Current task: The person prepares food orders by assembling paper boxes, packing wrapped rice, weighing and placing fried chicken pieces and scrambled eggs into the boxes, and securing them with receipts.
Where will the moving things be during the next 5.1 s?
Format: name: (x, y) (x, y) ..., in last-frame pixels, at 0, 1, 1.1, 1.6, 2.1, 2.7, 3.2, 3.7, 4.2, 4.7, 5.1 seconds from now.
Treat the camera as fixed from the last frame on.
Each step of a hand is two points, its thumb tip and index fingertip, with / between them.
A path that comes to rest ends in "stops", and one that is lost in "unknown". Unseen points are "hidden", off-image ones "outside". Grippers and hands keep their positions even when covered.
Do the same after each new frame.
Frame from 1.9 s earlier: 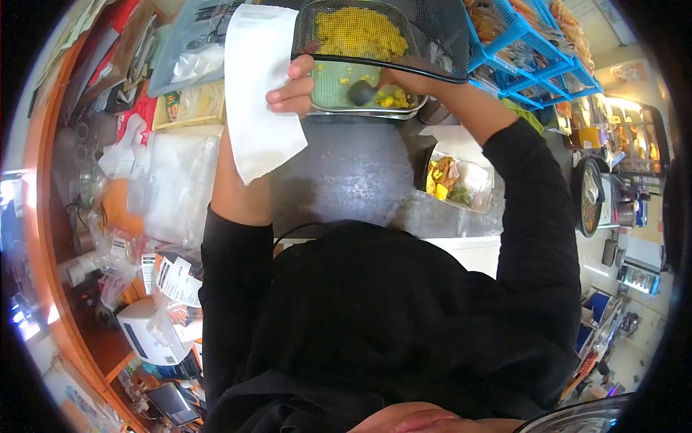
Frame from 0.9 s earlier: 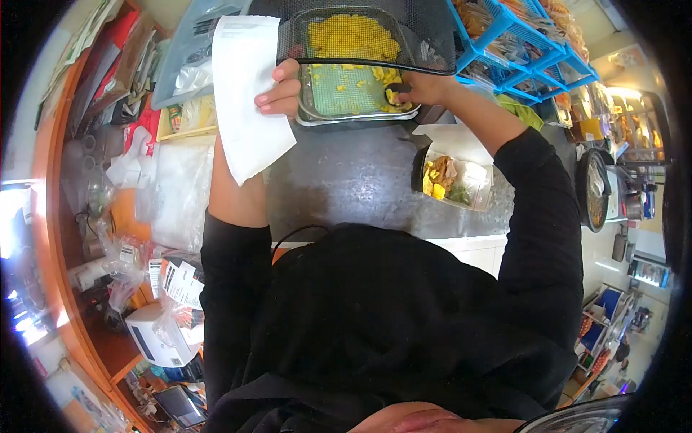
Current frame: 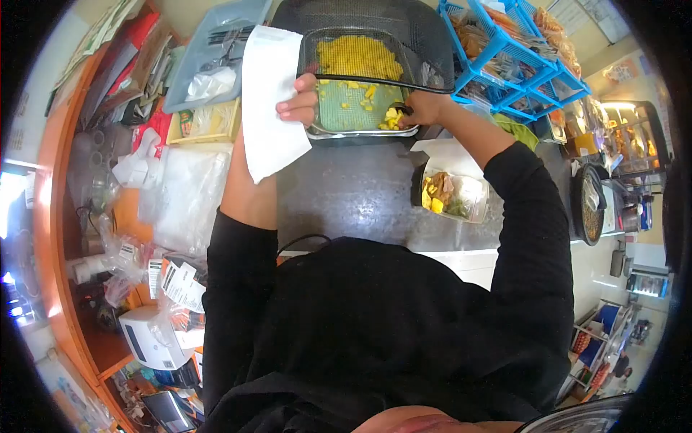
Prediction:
white order receipt: (272, 103) (265, 125) (266, 134) (337, 196) (376, 178) (380, 181) (377, 182) (381, 178) (344, 194) stops
black mesh food cover: (362, 43) (361, 61) (358, 60) (350, 91) stops
small dark serving scoop: (402, 109) (382, 119) (343, 90) stops
red paper meal box: (453, 192) (453, 192) (453, 192) (453, 192) (453, 192) (453, 192) (453, 192) (453, 192) (453, 192) (469, 204) (493, 213)
bagged dark box with receipt: (184, 292) (184, 292) (184, 292) (184, 292) (184, 292) (184, 292) (111, 325) (39, 293) (42, 318) outside outside
left hand: (271, 57)/(296, 75) (276, 90)/(298, 111) (274, 98)/(293, 119) (329, 189)/(316, 176) (358, 208)/(347, 199) (201, 330)/(202, 332) (77, 348)/(83, 347) unknown
right hand: (405, 127)/(417, 110) (410, 156)/(408, 140) (405, 146)/(413, 124) (418, 201)/(415, 177) (384, 203)/(390, 172) (365, 209)/(370, 186) (365, 209)/(366, 186) (359, 209)/(370, 187) (381, 192)/(383, 179) (482, 249)/(480, 242) (511, 255)/(516, 244)

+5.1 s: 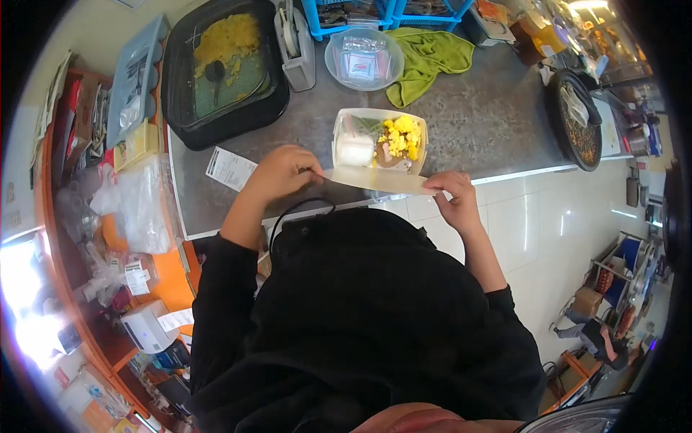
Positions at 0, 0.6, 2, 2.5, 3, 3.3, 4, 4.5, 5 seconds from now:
red paper meal box: (379, 146) (366, 157) (313, 155) (265, 166) (265, 166) (265, 166) (265, 166) (265, 166) (321, 144)
strip of printed labels: (176, 319) (176, 319) (176, 319) (193, 309) (178, 321) (182, 315) (192, 306) (201, 315) (201, 315)
small white sticker label: hidden hidden hidden hidden hidden hidden (172, 343) (196, 241) (306, 113)
left hand: (314, 179)/(317, 175) (335, 166)/(328, 160) (278, 152)/(274, 136) (179, 320)/(183, 317) (162, 342)/(165, 332) (164, 340)/(166, 331) (166, 336)/(168, 328) (162, 274)/(149, 269) (289, 129)/(286, 126)
right hand: (429, 196)/(431, 180) (397, 148)/(402, 143) (322, 127)/(323, 123) (174, 268)/(166, 268) (167, 339)/(162, 340) (163, 341)/(162, 342) (161, 343)/(161, 345) (192, 233)/(190, 229) (304, 116)/(301, 102)

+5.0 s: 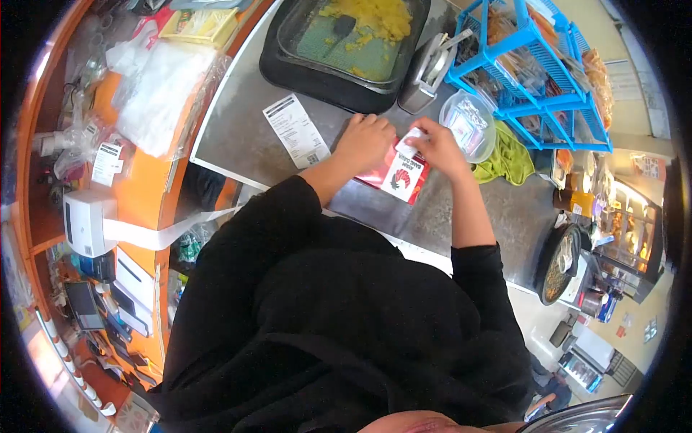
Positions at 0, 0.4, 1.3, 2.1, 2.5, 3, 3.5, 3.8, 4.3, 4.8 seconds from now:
clear plastic bag: hidden hidden (141, 103) (98, 99) (181, 72) (171, 127) (182, 128) (184, 129) (101, 119) (86, 123)
bagged red box with receipt: (97, 157) (97, 157) (97, 157) (97, 157) (94, 156) (127, 172) (120, 173) stops
bagged red box with receipt: hidden hidden hidden hidden (73, 142) (73, 142) (91, 137) (103, 135) (81, 140) (95, 139)
left hand: (388, 142)/(386, 136) (386, 142)/(387, 136) (156, 126)/(154, 121) (162, 125)/(160, 120) (82, 141)/(70, 150) (121, 163)/(118, 161) (86, 137)/(75, 140) (90, 132)/(88, 141) (64, 155)/(76, 151) (71, 152)/(78, 151)
right hand: (410, 143)/(414, 128) (401, 156)/(408, 144) (162, 105)/(159, 108) (91, 71)/(96, 75) outside (171, 101)/(174, 109) (183, 113)/(185, 119) (186, 110)/(189, 117) (105, 109)/(105, 106) (79, 116)/(81, 108)

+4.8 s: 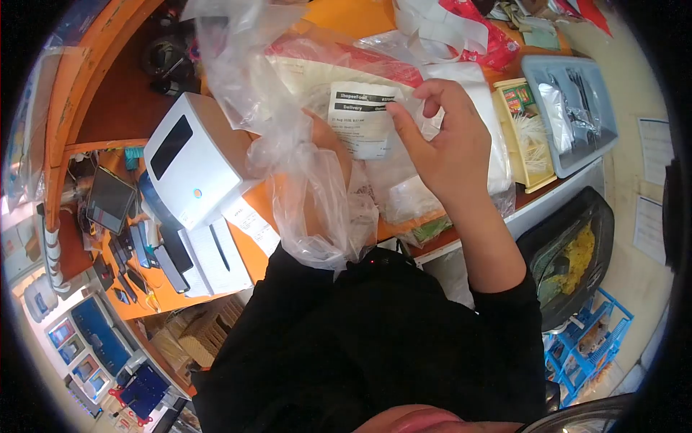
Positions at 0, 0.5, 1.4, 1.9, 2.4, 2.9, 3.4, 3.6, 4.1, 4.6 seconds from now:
clear plastic bag: (416, 162) (395, 142) (536, 339) (522, 336) (524, 338) (523, 300) (523, 231) (539, 227) (503, 228) (493, 263)
bagged red box with receipt: (335, 108) (334, 100) (283, 88) stops
thin clear plastic glove: hidden hidden hidden hidden hidden hidden hidden (609, 164) (553, 117) (582, 204)
left hand: (289, 97)/(291, 95) (307, 95)/(290, 91) (430, 355)/(440, 337) (438, 340)/(494, 329) (508, 320)/(522, 306) (507, 280)/(510, 259) (429, 170)/(430, 157) (495, 195)/(511, 186) (472, 210)/(478, 205) (476, 243)/(476, 244)
right hand: (402, 108)/(419, 102) (423, 97)/(429, 92) (621, 318)/(620, 300) (588, 316)/(580, 299) (568, 338)/(567, 326) (576, 311)/(583, 299) (576, 289)/(584, 294) (561, 279)/(575, 275) (560, 131)/(564, 131) (581, 234)/(582, 230)

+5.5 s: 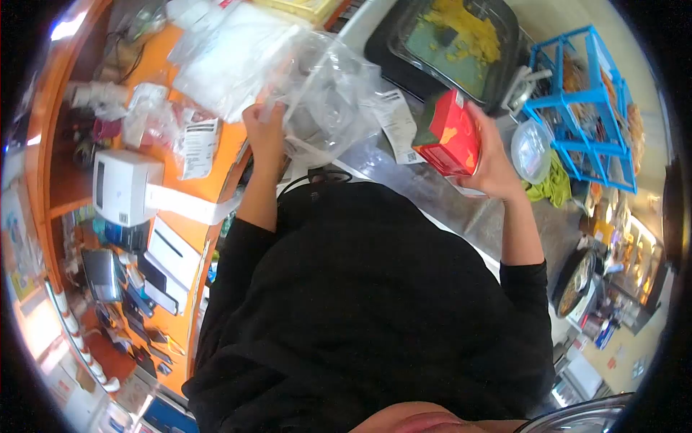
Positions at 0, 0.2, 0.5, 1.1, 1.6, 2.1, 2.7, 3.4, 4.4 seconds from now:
red paper meal box: (448, 134) (371, 60) (309, 118) (311, 125) (329, 158) (348, 102) (369, 90) (335, 104) (331, 113)
clear plastic bag: (324, 100) (310, 101) (264, 133) (286, 121) (295, 167) (303, 111) (345, 70) (320, 108) (311, 115)
white plastic tie: hidden hidden hidden hidden hidden hidden hidden outside (335, 110)
left hand: (277, 104)/(269, 109) (277, 109)/(274, 114) (213, 124)/(223, 110) (194, 90)/(201, 73) (329, 145)/(316, 74) (348, 122)/(350, 95) (305, 70)/(303, 63) (318, 127)/(323, 112) (322, 120)/(316, 107)
right hand: (457, 177)/(473, 101) (352, 140)/(384, 31) (319, 134)/(281, 103) (438, 76)/(429, 47) (293, 63)/(309, 25) (282, 159)/(266, 138) (348, 69)/(370, 34) outside (337, 110)/(332, 104)

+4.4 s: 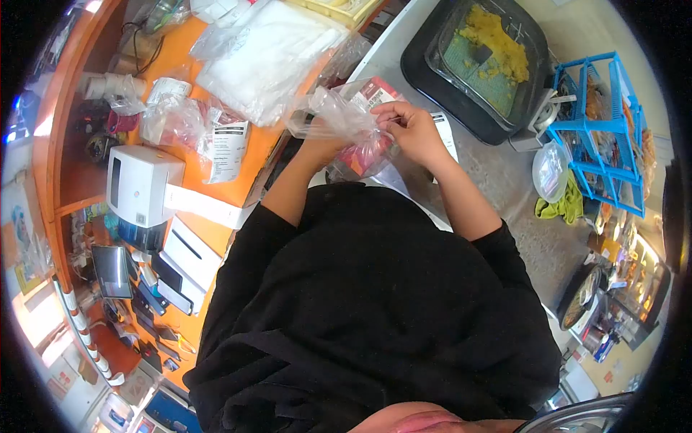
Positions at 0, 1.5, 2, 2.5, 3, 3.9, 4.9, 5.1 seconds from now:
white order receipt: (444, 135) (444, 135) (444, 135) (444, 135) (444, 135) (444, 135) (438, 150) (439, 148)
strip of printed labels: (208, 208) (208, 208) (208, 208) (202, 210) (185, 227) (177, 226) (242, 218) (242, 218)
small white sticker label: hidden hidden hidden hidden hidden (199, 229) (445, 130) (454, 132)
left hand: (364, 134)/(356, 119) (363, 123)/(364, 119) (370, 128)/(370, 126) (227, 207)/(207, 222) (197, 232)/(195, 219) (187, 224)/(199, 216) (357, 207)/(344, 211) (450, 204)/(467, 203)
right hand: (381, 126)/(376, 119) (382, 125)/(380, 120) (386, 135)/(385, 126) (352, 271)/(346, 277) (204, 225)/(190, 220) (197, 228)/(193, 220) (444, 131)/(452, 125) (449, 136)/(455, 130)

